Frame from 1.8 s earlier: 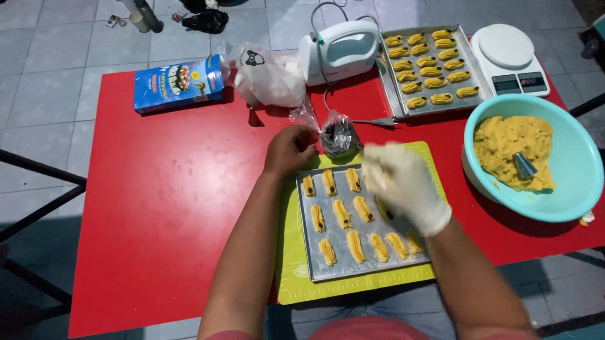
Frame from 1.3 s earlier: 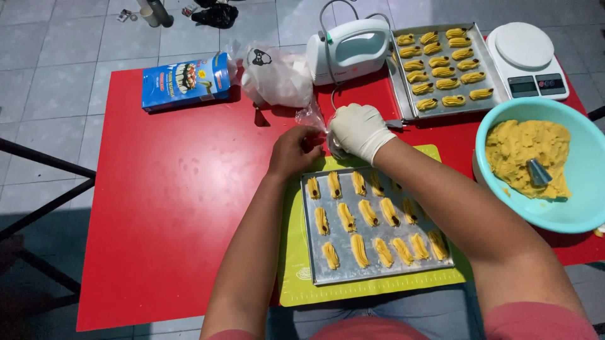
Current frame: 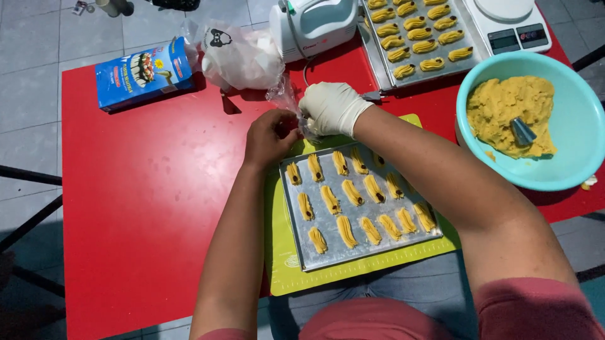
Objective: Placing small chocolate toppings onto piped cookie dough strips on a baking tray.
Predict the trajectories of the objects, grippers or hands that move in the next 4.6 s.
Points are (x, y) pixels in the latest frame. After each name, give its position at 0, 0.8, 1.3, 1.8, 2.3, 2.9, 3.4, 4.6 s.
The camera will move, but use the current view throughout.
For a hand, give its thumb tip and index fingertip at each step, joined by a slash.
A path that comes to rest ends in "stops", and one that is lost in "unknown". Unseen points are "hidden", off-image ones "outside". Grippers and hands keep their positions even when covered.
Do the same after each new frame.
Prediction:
right hand: (309, 121)/(311, 121) (317, 119)/(313, 113) (312, 119)/(310, 114) (306, 111)/(306, 109) (306, 112)/(307, 112) (304, 118)/(309, 119) (327, 102)/(321, 99) (440, 229)/(439, 226)

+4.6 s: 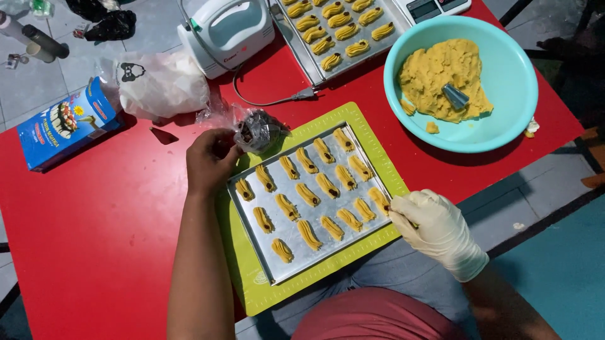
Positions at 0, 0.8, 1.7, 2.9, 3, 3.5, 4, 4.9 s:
right hand: (392, 214)/(391, 210) (393, 205)/(397, 201) (244, 130)/(249, 125) (245, 137)/(245, 123) (244, 138)/(244, 122) (246, 138)/(245, 125) (247, 133)/(244, 123) (327, 172)/(320, 162)

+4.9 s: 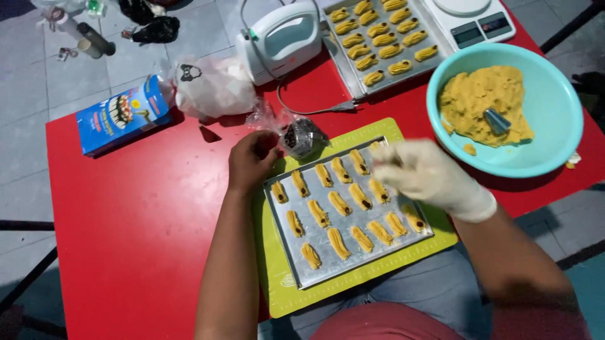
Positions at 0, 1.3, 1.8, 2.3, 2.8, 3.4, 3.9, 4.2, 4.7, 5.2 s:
right hand: (373, 181)/(366, 171) (412, 236)/(411, 232) (406, 237)/(403, 231) (336, 134)/(326, 121) (288, 132)/(294, 128) (281, 136)/(281, 131) (284, 130)/(280, 133) (292, 135)/(288, 129) (385, 207)/(373, 197) (390, 239)/(397, 241)

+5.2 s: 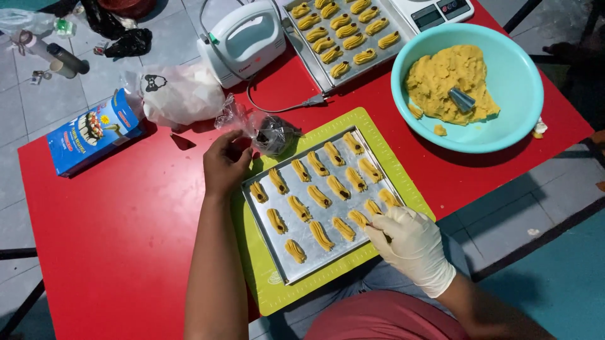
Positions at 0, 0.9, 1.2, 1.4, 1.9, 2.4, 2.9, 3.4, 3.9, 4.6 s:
right hand: (369, 224)/(376, 226) (370, 227)/(374, 221) (369, 229)/(373, 221) (368, 227)/(373, 221) (367, 226)/(371, 221) (374, 229)/(380, 232) (289, 141)/(280, 140) (259, 143)/(261, 130) (251, 148)/(256, 138) (331, 218)/(319, 211)

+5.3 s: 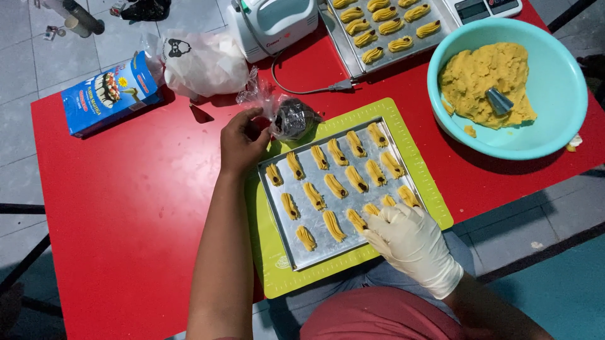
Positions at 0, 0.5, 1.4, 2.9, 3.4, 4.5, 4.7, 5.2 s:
right hand: (364, 232)/(369, 221) (368, 232)/(373, 225) (372, 175)/(373, 164) (301, 130)/(301, 130) (340, 237)/(344, 234) (345, 240)/(344, 230) (341, 240)/(354, 245) (355, 218)/(353, 216)

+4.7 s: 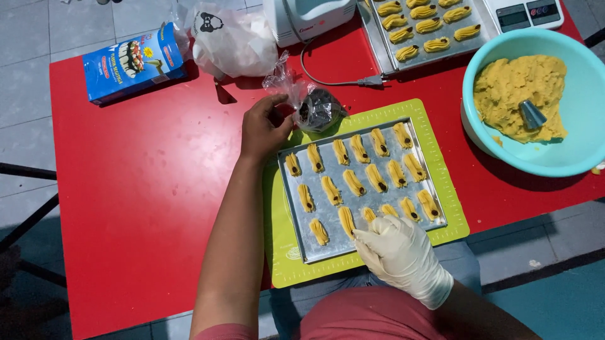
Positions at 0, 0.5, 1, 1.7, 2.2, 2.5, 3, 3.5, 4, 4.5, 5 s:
right hand: (357, 237)/(369, 243) (375, 216)/(373, 214) (312, 117)/(307, 114) (299, 117)/(307, 108) (294, 120)/(299, 112) (298, 118)/(300, 116) (329, 219)/(305, 219) (323, 237)/(333, 236) (328, 230)/(340, 239) (324, 238)/(326, 238) (333, 236)/(340, 245)

